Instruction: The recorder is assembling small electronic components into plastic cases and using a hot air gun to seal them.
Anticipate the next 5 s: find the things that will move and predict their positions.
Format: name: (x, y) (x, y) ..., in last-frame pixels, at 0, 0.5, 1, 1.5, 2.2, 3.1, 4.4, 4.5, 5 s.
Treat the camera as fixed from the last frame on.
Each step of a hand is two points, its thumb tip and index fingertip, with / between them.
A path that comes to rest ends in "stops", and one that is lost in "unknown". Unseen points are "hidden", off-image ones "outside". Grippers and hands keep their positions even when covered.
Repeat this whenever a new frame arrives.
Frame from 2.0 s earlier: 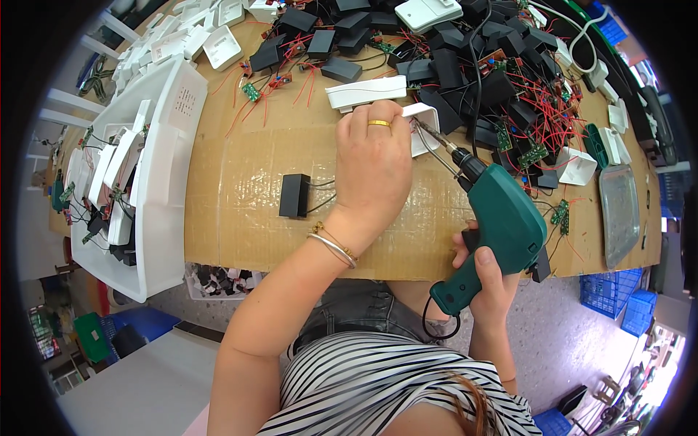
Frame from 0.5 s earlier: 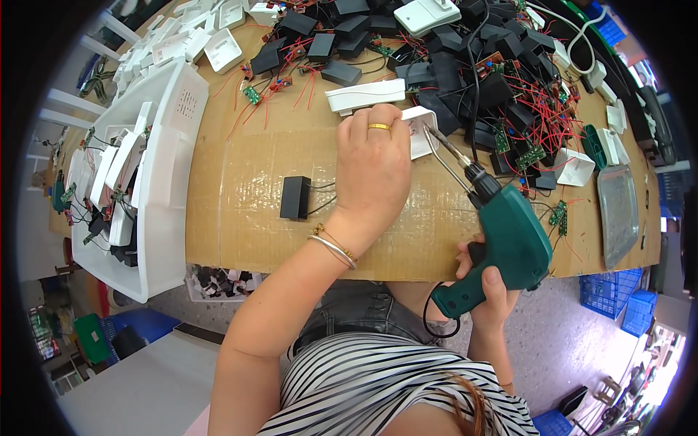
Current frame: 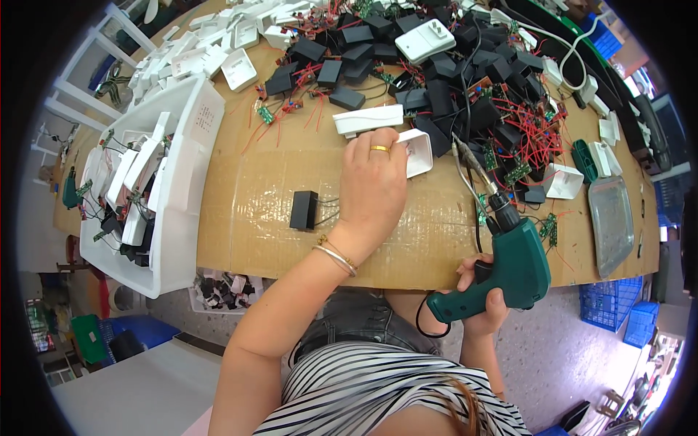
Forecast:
green soldering gun: (515, 262) (512, 262) (511, 257) (509, 259) (510, 259) (509, 254) (512, 273) (500, 264) (483, 264)
white plastic case: (412, 154) (366, 136) (113, 147) stops
white plastic case: (368, 119) (368, 119) (368, 119) (382, 157) (398, 202) (394, 208) stops
black block with wired circuit board: hidden hidden hidden hidden hidden (271, 91) (305, 250) stops
left hand: (406, 161)/(399, 153) (353, 168)/(330, 117) (193, 74)/(167, 66) (378, 161)/(359, 129) (395, 204)/(416, 176) (234, 36)/(248, 33) (393, 281)/(389, 271) (398, 291)/(393, 281) (390, 287)/(392, 283)
right hand: (497, 293)/(484, 254) (490, 291)/(479, 253) (490, 286)/(481, 248) (487, 289)/(479, 249) (488, 287)/(481, 248) (488, 282)/(481, 245) (426, 299)/(471, 241) (417, 292)/(453, 237) (406, 288)/(439, 244)

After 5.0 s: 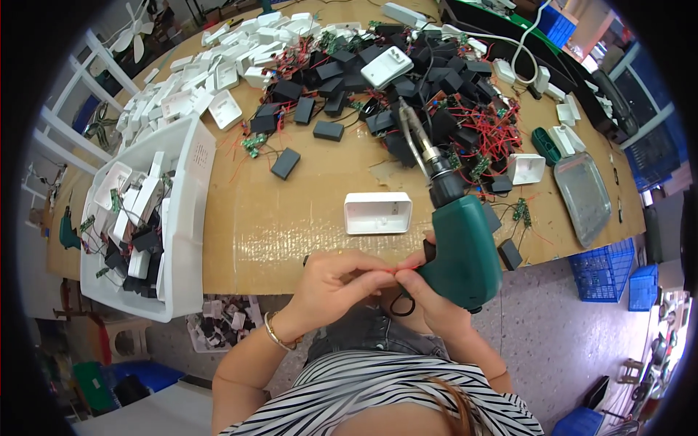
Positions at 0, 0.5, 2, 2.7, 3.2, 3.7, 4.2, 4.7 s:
green soldering gun: (462, 246) (500, 255) (471, 293) stops
white plastic case: (377, 213) (380, 212) (397, 208) stops
black block with wired circuit board: (309, 261) (289, 244) (303, 251) stops
left hand: (385, 279)/(386, 276) (366, 220)/(358, 214) (385, 227)/(381, 226) (385, 226)/(382, 225) stops
right hand: (399, 279)/(421, 237) (436, 274)/(458, 239) (440, 317)/(450, 290) stops

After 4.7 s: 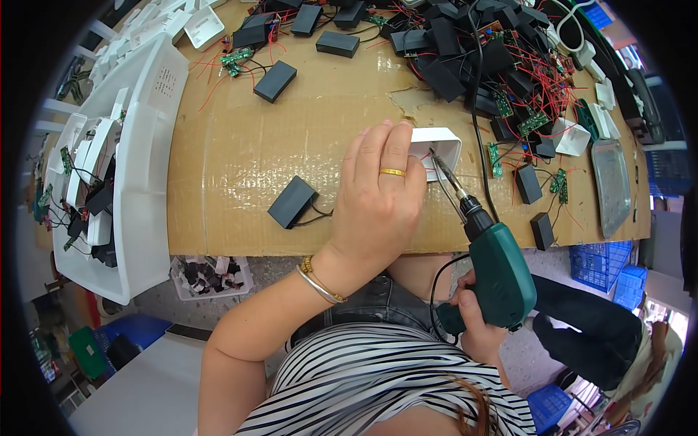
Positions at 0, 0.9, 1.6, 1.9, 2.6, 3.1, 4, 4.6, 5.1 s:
green soldering gun: (499, 268) (510, 296) (517, 302) (505, 291) (507, 288) (506, 284) (504, 279) stops
left hand: (409, 173)/(405, 167) (410, 172)/(404, 168) (416, 171)/(406, 164) (409, 163)/(401, 162) (414, 169)/(408, 155) (418, 164)/(413, 161) (421, 167)/(419, 161) stops
right hand: (459, 296)/(472, 266) (469, 319)/(481, 280) (475, 322)/(489, 280) (460, 313)/(472, 277) (464, 309)/(477, 273) (462, 306)/(473, 269) (461, 302)/(473, 266) stops

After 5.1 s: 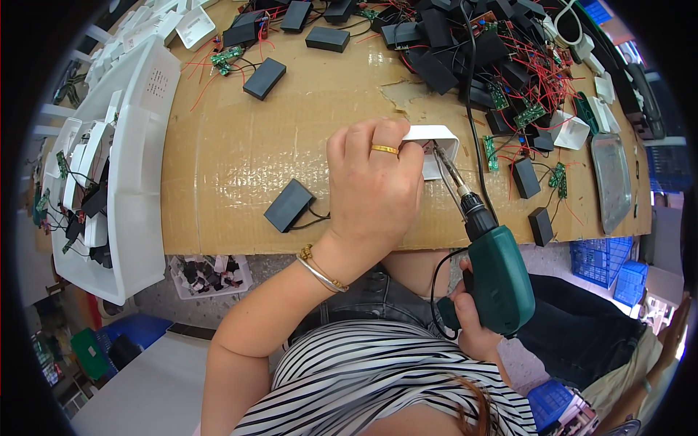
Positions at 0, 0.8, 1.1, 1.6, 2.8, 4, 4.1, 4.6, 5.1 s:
green soldering gun: (499, 274) (502, 271) (502, 269) (502, 267) (525, 315) (506, 230) (506, 229) (502, 248) (531, 213)
white plastic case: (429, 150) (429, 151) (429, 150) (430, 151) (429, 151) hidden (50, 133) (62, 147) (62, 147)
white plastic case: (195, 28) (195, 28) (195, 28) (195, 28) (195, 28) (195, 28) (195, 28) (194, 18) (369, 109)
black block with wired circuit board: (288, 205) (289, 205) (288, 205) (289, 205) (287, 206) (96, 197) (101, 197) hidden hidden
right hand: (453, 298)/(470, 262) (460, 295)/(475, 260) (459, 297)/(470, 263) (460, 293)/(469, 268) (476, 329)/(497, 284) (475, 255)/(482, 216) (474, 253)/(480, 215) (466, 270)/(481, 236) (504, 241)/(494, 197)

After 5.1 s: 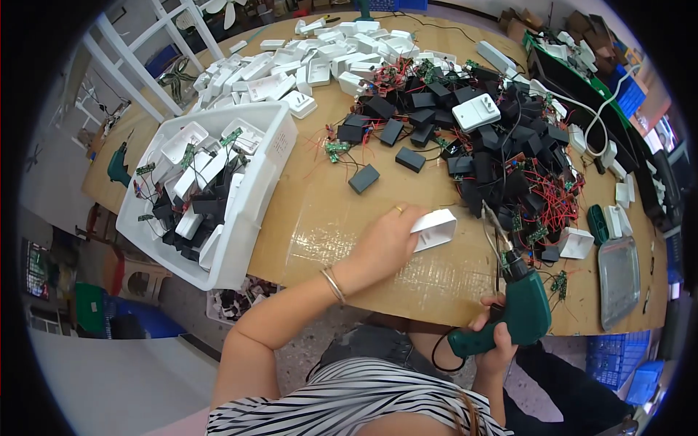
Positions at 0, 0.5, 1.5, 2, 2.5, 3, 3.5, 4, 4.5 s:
green soldering gun: (525, 307) (511, 308) (508, 296) (498, 300) (514, 315) (514, 330) (494, 327) (491, 322) (495, 320)
white plastic case: (432, 230) (417, 223) (417, 223) (417, 223) (434, 231) (446, 235) stops
black block with wired circuit board: (363, 179) (347, 199) hidden hidden (347, 236) (353, 236) stops
left hand: (418, 231)/(422, 211) (346, 175)/(350, 177) (417, 309)/(420, 301) (421, 303)/(425, 295) (424, 259)/(423, 251) (434, 245)/(430, 237) stops
right hand: (501, 325)/(501, 295) (488, 328)/(494, 294) (444, 321)/(476, 281) (444, 316)/(465, 284) (463, 324)/(488, 299) (472, 342)/(488, 316) (459, 345)/(475, 321) (460, 337)/(469, 326) (464, 335)/(474, 321)

